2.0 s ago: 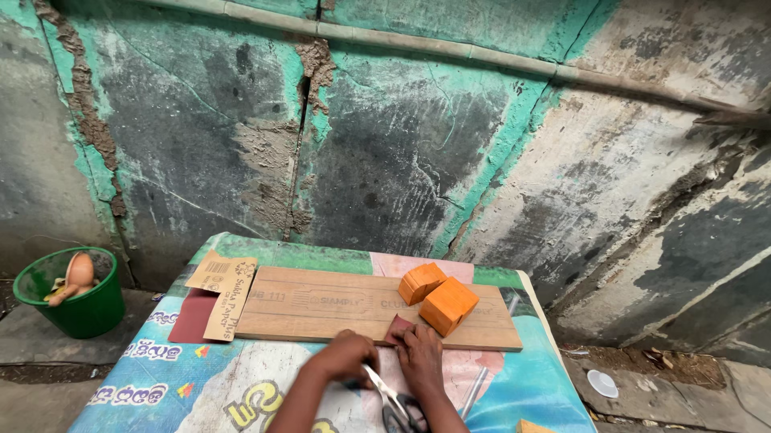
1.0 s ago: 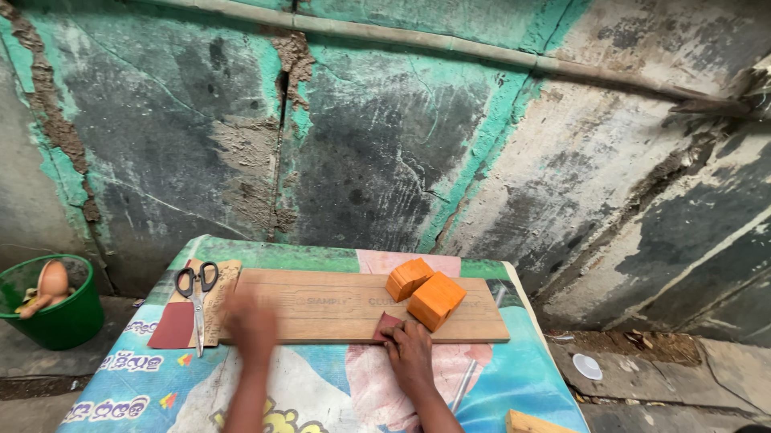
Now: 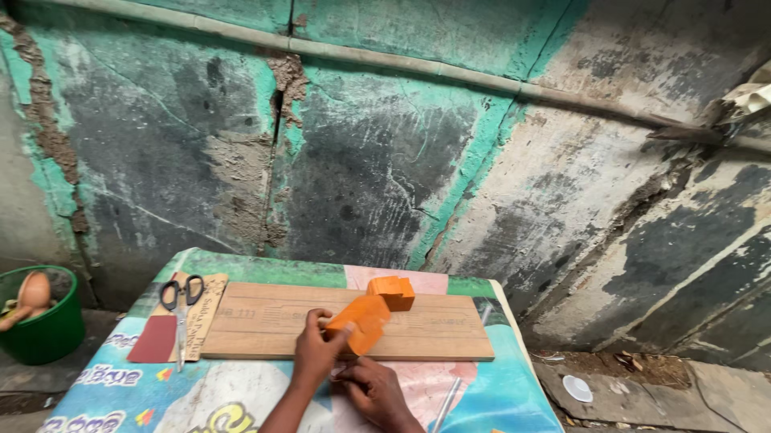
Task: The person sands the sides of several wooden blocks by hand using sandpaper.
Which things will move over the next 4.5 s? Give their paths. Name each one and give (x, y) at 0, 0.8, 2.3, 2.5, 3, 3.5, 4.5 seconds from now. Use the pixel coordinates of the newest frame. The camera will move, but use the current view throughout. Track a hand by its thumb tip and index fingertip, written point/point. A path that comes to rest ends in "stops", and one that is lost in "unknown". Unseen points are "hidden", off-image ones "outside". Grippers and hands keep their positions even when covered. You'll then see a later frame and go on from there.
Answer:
orange wooden block: (359, 324) (330, 327) (331, 328) (331, 329) stops
small piece of sandpaper: (368, 346) (370, 343) hidden hidden (344, 326) hidden hidden
left hand: (349, 331)/(329, 316) (342, 350)/(307, 323) (339, 350)/(311, 326) (338, 348)/(311, 326) (339, 356)/(310, 329) stops
right hand: (348, 387)/(341, 379) (383, 341)/(383, 342) (352, 350)/(335, 345) (341, 364)/(322, 354) (360, 339)/(341, 326) (353, 347)/(337, 340) (353, 340)/(342, 324)

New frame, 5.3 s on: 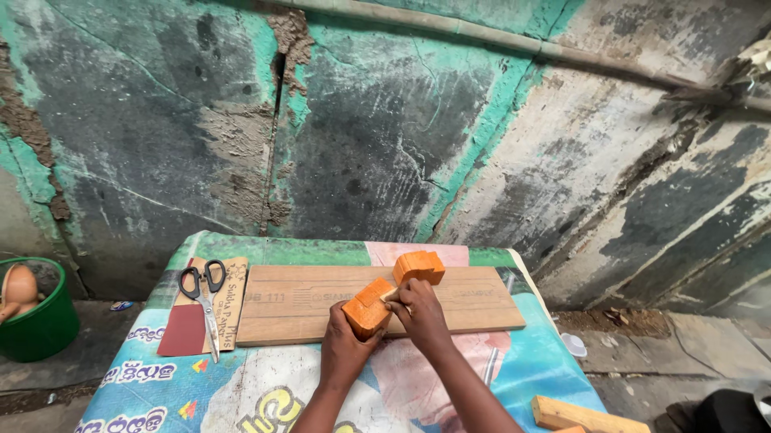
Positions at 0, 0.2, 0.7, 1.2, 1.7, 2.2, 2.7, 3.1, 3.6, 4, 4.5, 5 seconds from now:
small piece of sandpaper: (390, 297) (364, 314) (389, 295) (372, 313) (377, 303) (375, 291) (354, 303) (351, 302) (348, 301) hidden hidden hidden
right hand: (388, 305)/(391, 299) (369, 330)/(367, 329) (390, 301)/(394, 306) (373, 326)/(375, 331) (375, 313)/(378, 316) (378, 295)/(376, 299) (365, 311)/(365, 313) (375, 296)/(366, 299) (351, 302)/(352, 302) (353, 303)/(360, 307) stops

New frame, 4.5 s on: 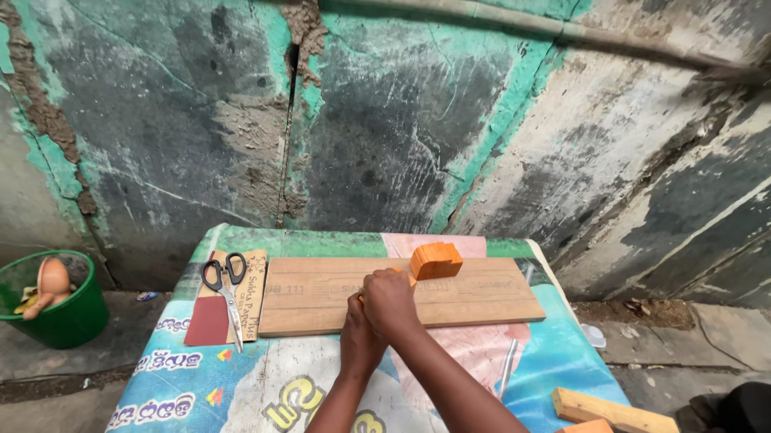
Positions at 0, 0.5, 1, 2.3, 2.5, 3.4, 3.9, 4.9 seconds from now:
orange wooden block: (376, 296) (379, 299) (380, 299) (388, 297) (379, 300) (388, 298) stops
small piece of sandpaper: hidden hidden hidden hidden (365, 294) hidden hidden (414, 283)
left hand: (392, 314)/(366, 295) (395, 317)/(368, 299) (397, 318)/(367, 300) (393, 320)/(367, 298) (397, 322)/(368, 300) (401, 323)/(368, 294) stops
right hand: (365, 293)/(371, 293) (366, 293)/(374, 297) (366, 296)/(371, 300) (379, 312)/(384, 317) (365, 293)/(370, 296) (381, 302)/(385, 304) (397, 308)/(399, 311) (410, 285)/(412, 283)

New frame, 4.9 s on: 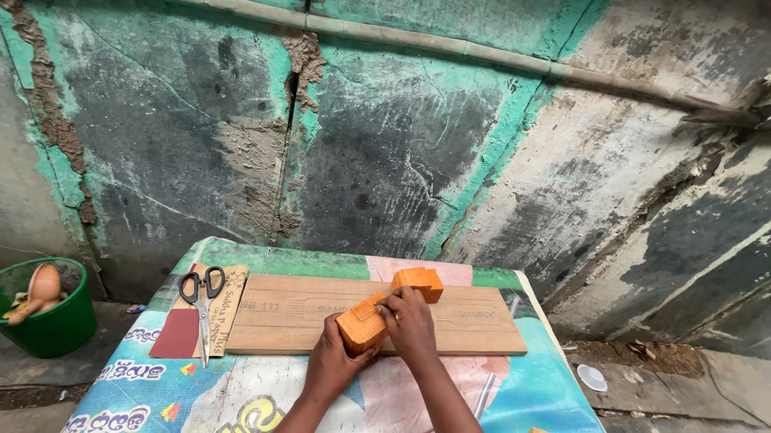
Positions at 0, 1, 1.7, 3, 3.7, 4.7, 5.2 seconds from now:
small piece of sandpaper: (384, 306) (379, 300) (347, 320) (405, 290) (391, 300) (364, 316) (363, 312)
left hand: (376, 347)/(342, 316) (375, 347)/(341, 313) (375, 350)/(343, 316) (355, 329)/(324, 299) (381, 355)/(330, 295) (361, 340)/(331, 301) (359, 342)/(333, 300)
right hand: (380, 308)/(383, 306) (378, 308)/(378, 306) (357, 326)/(352, 319) (405, 295)/(397, 292) (389, 309)/(384, 305) (376, 330)/(359, 324) (376, 323)/(364, 313)

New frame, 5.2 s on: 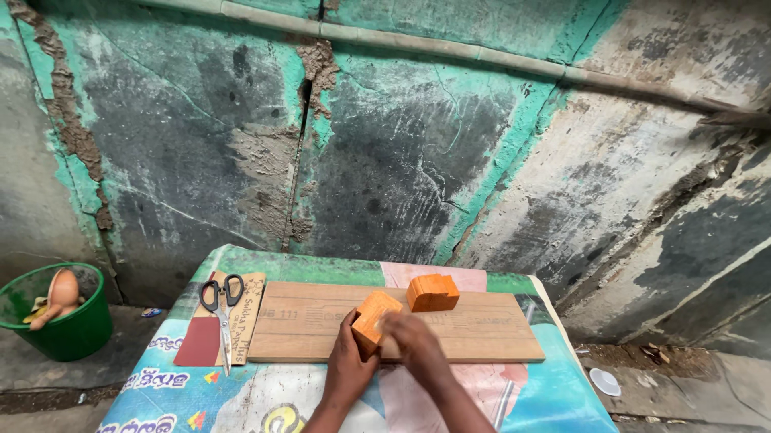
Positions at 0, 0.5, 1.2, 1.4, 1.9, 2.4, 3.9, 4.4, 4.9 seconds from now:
small piece of sandpaper: (384, 321) (373, 338) (370, 341) (388, 317) (367, 336) (382, 320) (414, 309) (408, 313) (391, 324)
right hand: (397, 332)/(385, 322) (387, 351)/(376, 340) (382, 352)/(369, 344) (401, 327)/(389, 316) (384, 351)/(370, 340) (390, 332)/(381, 321) (419, 312)/(419, 296) (420, 320)/(417, 313) (395, 339)/(388, 317)

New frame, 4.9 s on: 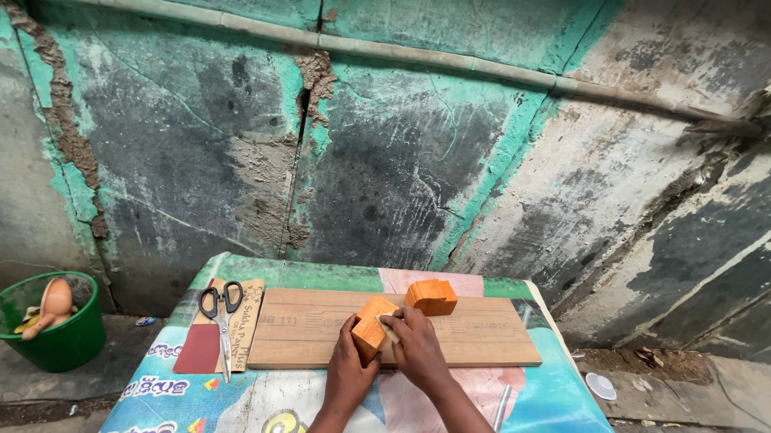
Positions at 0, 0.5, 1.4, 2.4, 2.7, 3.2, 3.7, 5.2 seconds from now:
orange wooden block: (373, 326) (373, 328) (376, 320) (378, 320) (377, 323) (376, 324) (374, 328) (355, 322)
small piece of sandpaper: (390, 327) (383, 321) (359, 330) (365, 334) (384, 327) (375, 334) (396, 306) (346, 347)
left hand: (377, 357)/(352, 314) (379, 357)/(352, 315) (378, 354)/(352, 313) (380, 352)/(352, 313) (378, 354)/(352, 313) (378, 354)/(353, 313) (379, 356)/(352, 316) (358, 337)/(323, 317)
right hand: (394, 342)/(387, 320) (400, 327)/(382, 321) (378, 347)/(362, 336) (384, 346)/(366, 336) (398, 337)/(383, 323) (392, 352)/(376, 339) (409, 321)/(389, 310) (368, 367)/(345, 355)

